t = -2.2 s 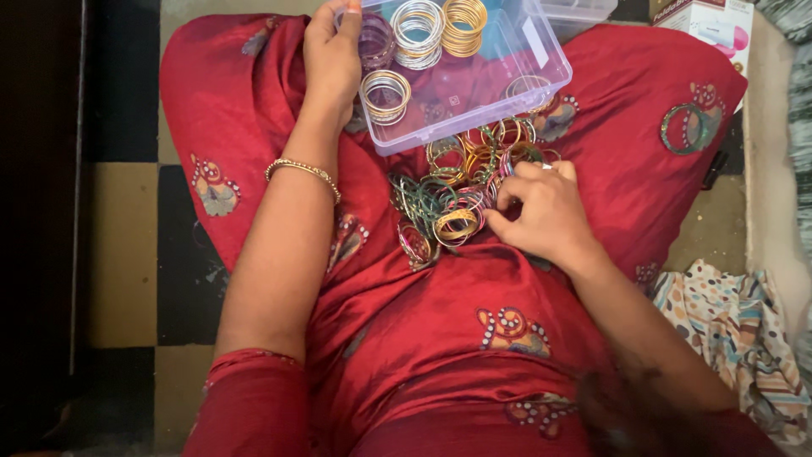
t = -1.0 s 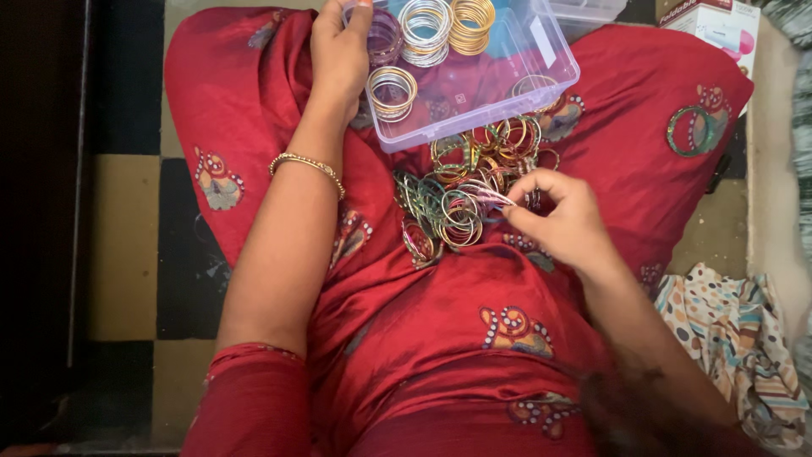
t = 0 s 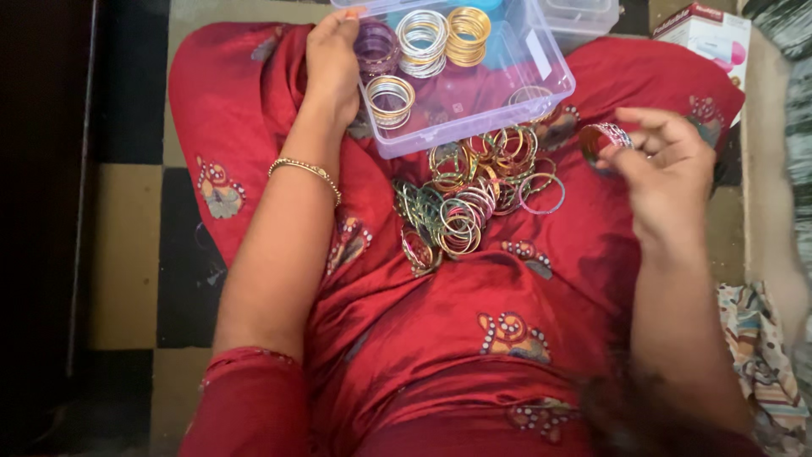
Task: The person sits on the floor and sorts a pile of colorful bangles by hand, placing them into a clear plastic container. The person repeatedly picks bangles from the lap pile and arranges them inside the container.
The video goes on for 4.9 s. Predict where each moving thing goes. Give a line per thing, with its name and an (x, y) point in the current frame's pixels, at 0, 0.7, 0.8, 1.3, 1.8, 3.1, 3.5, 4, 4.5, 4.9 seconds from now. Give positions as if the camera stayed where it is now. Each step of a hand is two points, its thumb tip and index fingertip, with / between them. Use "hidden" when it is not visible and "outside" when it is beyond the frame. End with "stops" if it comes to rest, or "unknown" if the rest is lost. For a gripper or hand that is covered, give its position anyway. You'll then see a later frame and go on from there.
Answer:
bunch of pink and multicolored bangles: (605, 143) (558, 169) (551, 166) (452, 209) (426, 230) (506, 196) (542, 178) (534, 175) (541, 167) (539, 165)
left hand: (353, 18)/(369, 10) (348, 14)/(365, 4) (349, 15)/(365, 7) (353, 18)/(362, 28) (350, 15)/(361, 25) (354, 13)/(367, 22) (355, 17)/(362, 29) stops
right hand: (613, 146)/(621, 113) (580, 168)/(583, 155) (568, 180)/(572, 174) (466, 237)/(454, 235) (422, 254)/(432, 243) (548, 185)/(544, 177) (550, 182)/(540, 174) (506, 208)/(499, 193) (496, 208)/(503, 186) (491, 200)/(498, 179)

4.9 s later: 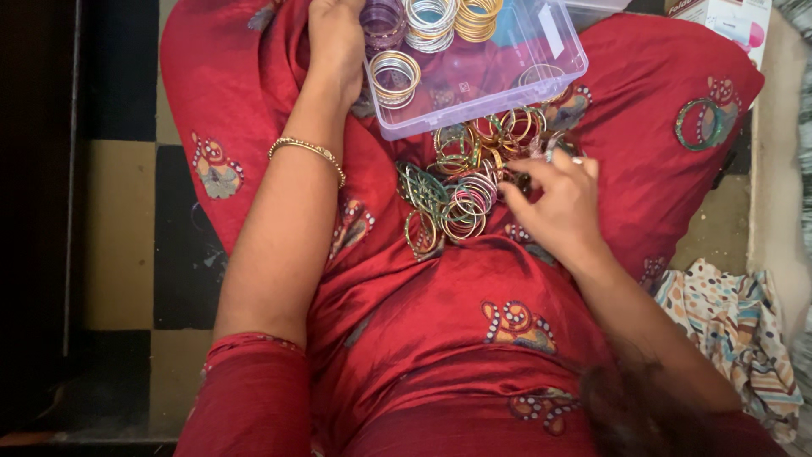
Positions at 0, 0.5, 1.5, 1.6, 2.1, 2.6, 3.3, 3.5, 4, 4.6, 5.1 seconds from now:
bunch of pink and multicolored bangles: (556, 154) (501, 156) (511, 148) (515, 155) (475, 170) (463, 167) (539, 144) (569, 133) (553, 156) (580, 166) (558, 165)
right hand: (503, 189)/(511, 167) (477, 188)/(468, 179) (495, 207)/(483, 205) (504, 212)/(484, 209) (432, 236)/(445, 222) (429, 228)/(444, 215) (490, 191)/(504, 181) (512, 176)/(531, 171) (532, 167)/(530, 157) (588, 157)/(587, 139) (549, 188)/(535, 180)

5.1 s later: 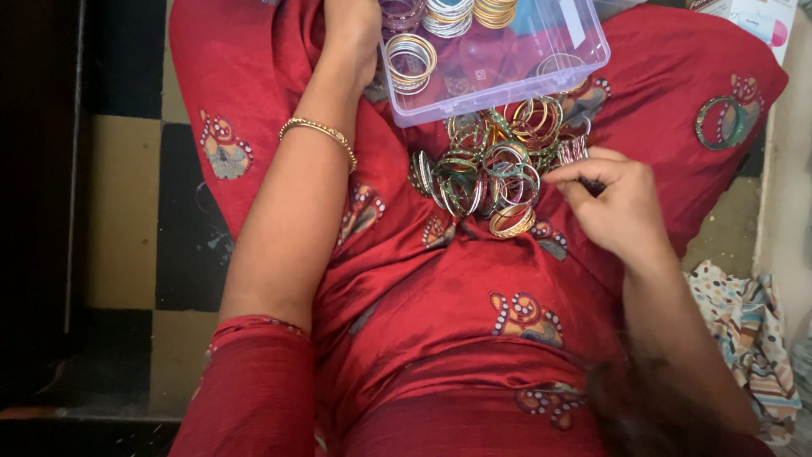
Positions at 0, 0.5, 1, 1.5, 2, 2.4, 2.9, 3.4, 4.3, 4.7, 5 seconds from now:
bunch of pink and multicolored bangles: (574, 156) (542, 164) (581, 151) (594, 162) (572, 168) (567, 172) (567, 173) (567, 175) (674, 130) (593, 147) (589, 147)
right hand: (563, 180)/(549, 171) (495, 208)/(507, 200) (601, 162)/(607, 133) (607, 159)/(610, 120) (613, 163)/(617, 133) (608, 168)/(615, 146) (608, 168)/(618, 147) (607, 170)/(616, 149) (627, 157)/(617, 131) (552, 182)/(549, 175) (545, 185)/(546, 178)

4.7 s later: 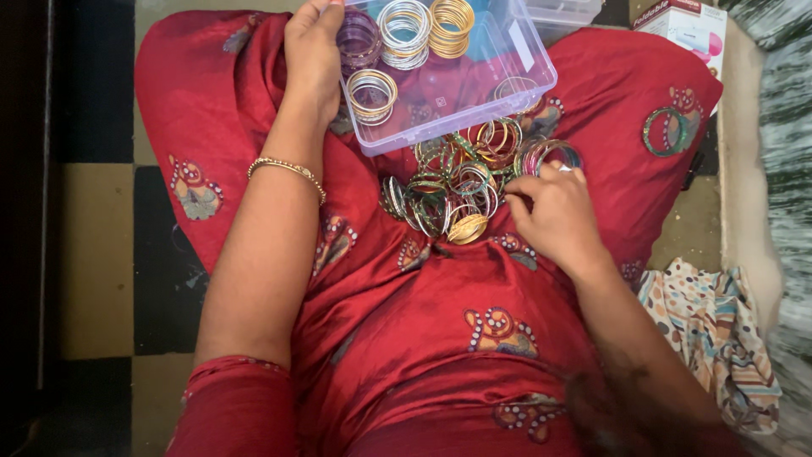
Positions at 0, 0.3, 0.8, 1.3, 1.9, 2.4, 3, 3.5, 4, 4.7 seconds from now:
clear purple plastic box with hinged lid: (444, 63) (443, 64) (445, 64) (446, 66) (445, 64) (446, 63) (441, 43) stops
bunch of pink and multicolored bangles: (548, 161) (545, 161) (544, 160) (537, 160) (514, 190) (528, 174) (528, 29) (507, 49) (499, 54) (501, 62)
left hand: (337, 2)/(351, 8) (335, 2)/(348, 5) outside outside/(354, 3) (344, 5)/outside (352, 14)/(356, 8) outside outside outside outside
right hand: (514, 197)/(510, 190) (508, 200)/(508, 193) (507, 195)/(506, 188) (506, 191)/(500, 186) (515, 214)/(507, 158) (524, 187)/(525, 134) (520, 61)/outside (499, 82)/outside (503, 79)/outside (494, 94)/(490, 21)

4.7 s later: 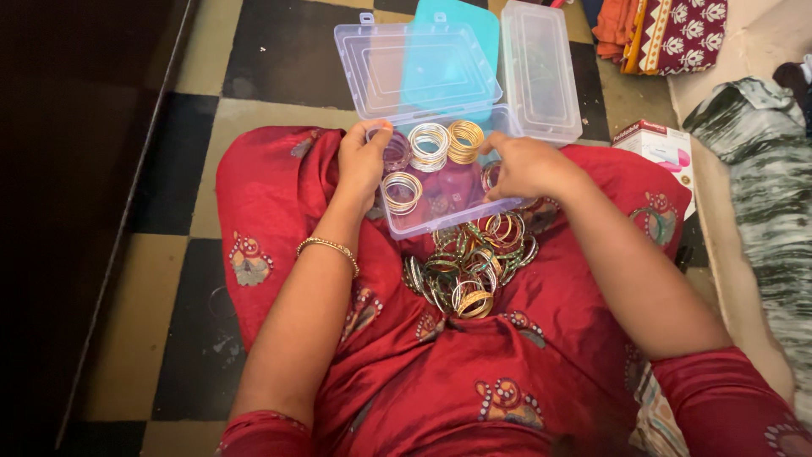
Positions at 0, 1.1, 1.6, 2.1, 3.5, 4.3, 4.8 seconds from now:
bunch of pink and multicolored bangles: (496, 179) (498, 165) (500, 128) (498, 132) (501, 127) (440, 190) (442, 190)
right hand: (491, 202)/(486, 151) (498, 181)/(503, 150) (505, 126)/(518, 99) (501, 131)/(511, 100) (503, 135)/(525, 117) (433, 208)/(437, 185) (471, 184)/(485, 168)

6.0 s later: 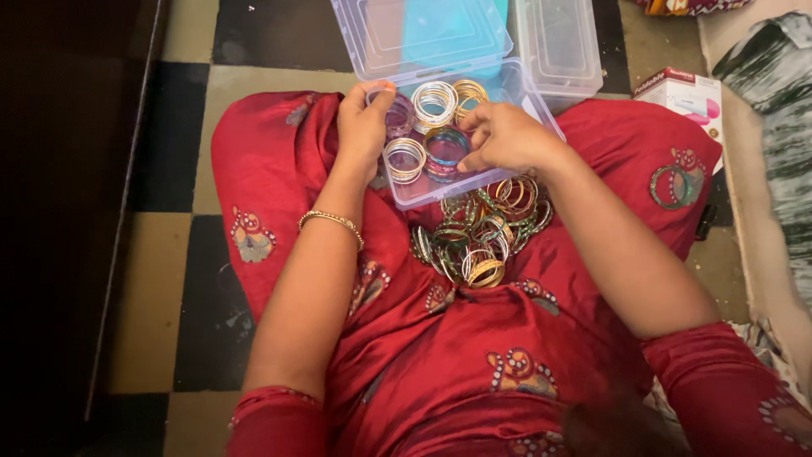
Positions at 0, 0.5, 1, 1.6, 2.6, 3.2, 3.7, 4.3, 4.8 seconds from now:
bunch of green and gold bangles: hidden hidden hidden (503, 206) (518, 219) (544, 239) (524, 237) (517, 227) (532, 120)
right hand: (464, 174)/(463, 132) (476, 147)/(482, 115) (543, 216)/(546, 212) (483, 221)/(493, 210) (542, 215)/(528, 214) (549, 247)/(553, 234) (544, 230)/(538, 207) (547, 223)/(543, 197) (538, 143)/(549, 115)

